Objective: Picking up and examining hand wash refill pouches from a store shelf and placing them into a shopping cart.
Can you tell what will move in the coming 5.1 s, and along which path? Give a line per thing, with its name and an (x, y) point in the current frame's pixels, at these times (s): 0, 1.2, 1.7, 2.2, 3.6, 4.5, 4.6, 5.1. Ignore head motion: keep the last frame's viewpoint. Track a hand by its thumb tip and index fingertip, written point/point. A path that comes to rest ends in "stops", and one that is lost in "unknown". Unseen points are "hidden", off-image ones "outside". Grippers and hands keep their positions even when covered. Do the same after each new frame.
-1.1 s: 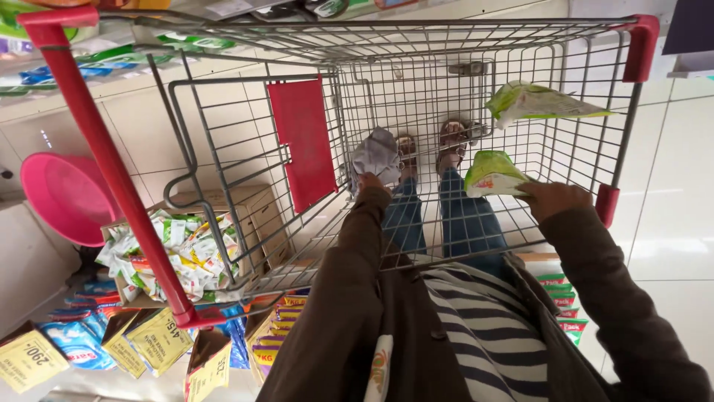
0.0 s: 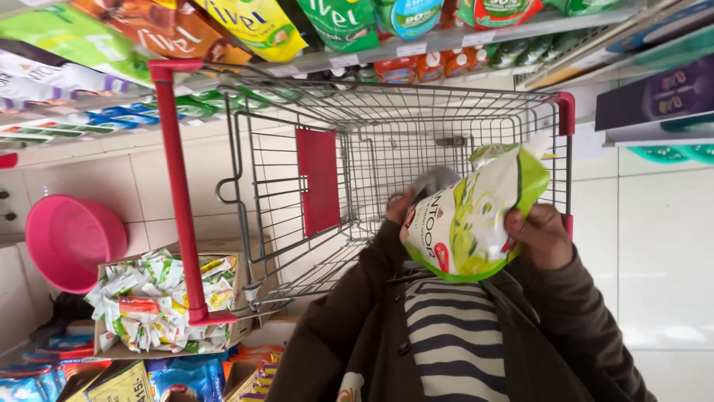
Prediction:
green and white Santoor hand wash pouch: (474, 218) (541, 157) (563, 181) (547, 198) (508, 220) (568, 230) stops
grey cloth: (432, 184) (511, 246) (488, 232) hidden hidden (439, 217) (455, 200) (452, 240)
left hand: (406, 191)/(431, 193) (532, 273)/(566, 255) (488, 269)/(518, 261) (459, 229)/(464, 204) (460, 196)/(496, 202) (436, 209)/(439, 196) (439, 206)/(448, 191) (462, 197)/(481, 198)
right hand: (510, 220)/(504, 230) (569, 204)/(527, 185) (599, 204)/(549, 175) (609, 211)/(565, 184) (530, 220)/(532, 205) (606, 245)/(599, 208) (605, 243)/(599, 200) (608, 235)/(602, 199)

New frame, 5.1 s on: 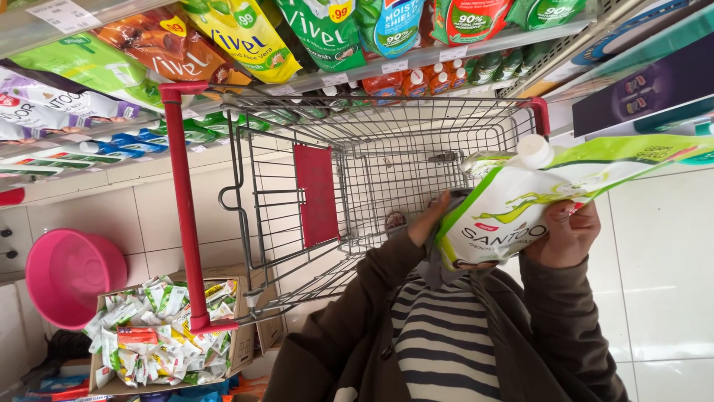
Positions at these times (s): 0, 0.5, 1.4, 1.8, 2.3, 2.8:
green and white Santoor hand wash pouch: (530, 203) (523, 209) (467, 187) (447, 200) (462, 152) outside
grey cloth: (435, 232) (429, 214) (374, 211) (374, 211) (374, 211) hidden
left hand: (443, 196)/(463, 197) (448, 211)/(452, 207) (451, 227)/(444, 200) (435, 223)/(426, 205) (438, 180)/(429, 158) (539, 46)/outside
right hand: (562, 206)/(557, 178) (556, 220)/(552, 198) (482, 201)/(484, 189) (445, 246)/(463, 200) (457, 216)/(483, 160) (562, 85)/outside

